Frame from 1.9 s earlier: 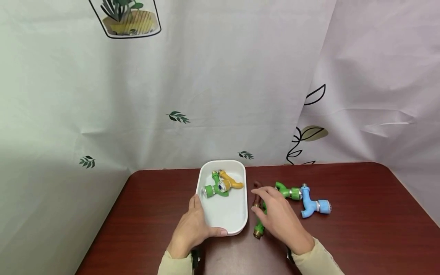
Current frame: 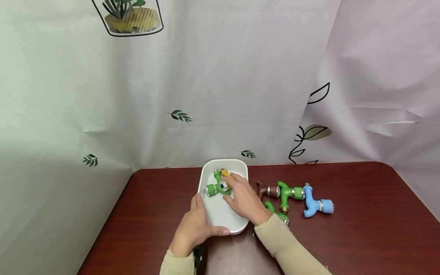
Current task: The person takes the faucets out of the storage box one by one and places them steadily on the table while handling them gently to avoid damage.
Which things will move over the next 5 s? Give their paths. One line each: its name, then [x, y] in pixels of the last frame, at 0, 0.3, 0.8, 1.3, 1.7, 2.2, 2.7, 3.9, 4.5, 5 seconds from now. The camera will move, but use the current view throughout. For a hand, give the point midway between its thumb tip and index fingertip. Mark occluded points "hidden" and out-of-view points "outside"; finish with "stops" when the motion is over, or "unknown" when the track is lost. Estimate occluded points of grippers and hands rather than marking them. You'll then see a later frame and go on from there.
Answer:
green faucet: [218, 187] [218, 187] [218, 187] [218, 187] [218, 187] [218, 187] [217, 196] stops

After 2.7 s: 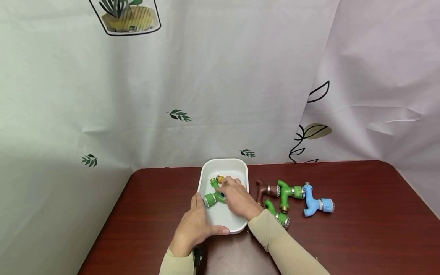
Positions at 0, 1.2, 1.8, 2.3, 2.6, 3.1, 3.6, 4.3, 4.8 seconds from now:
yellow faucet: [223, 182] [224, 182] [224, 182] [227, 181] [229, 182] [233, 183] [237, 184] [245, 186] [253, 191]
right hand: [219, 195] [219, 190] [220, 188] [223, 189] [226, 189] [233, 189] [238, 190] [250, 192] [258, 197]

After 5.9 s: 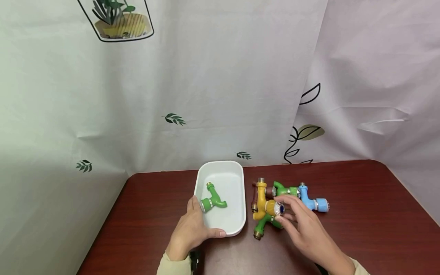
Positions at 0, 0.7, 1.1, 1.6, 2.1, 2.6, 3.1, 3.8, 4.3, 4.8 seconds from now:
yellow faucet: [265, 205] [276, 214] [282, 219] [283, 221] [291, 222] [293, 224] [293, 226] stops
right hand: [274, 212] [287, 221] [294, 225] [297, 226] [305, 223] [304, 224] [304, 225] [305, 228] [306, 234] [305, 235]

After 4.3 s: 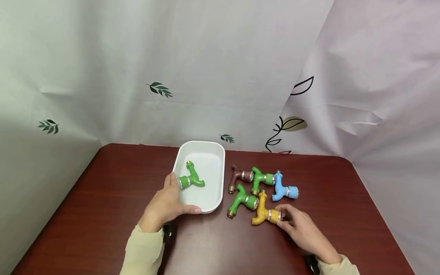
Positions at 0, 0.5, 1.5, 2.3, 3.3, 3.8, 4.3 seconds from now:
right hand: [274, 219] [273, 219] [273, 213] [259, 206] [228, 191] [217, 189] [207, 190]

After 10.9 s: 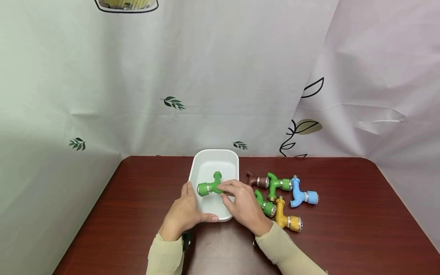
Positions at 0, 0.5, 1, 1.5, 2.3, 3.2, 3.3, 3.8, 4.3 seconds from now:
green faucet: [213, 186] [218, 187] [225, 189] [237, 191] [259, 197] [276, 206] [279, 207] [286, 211] [292, 219]
right hand: [215, 194] [221, 195] [230, 199] [243, 202] [269, 209] [288, 219] [291, 222] [299, 227] [305, 235]

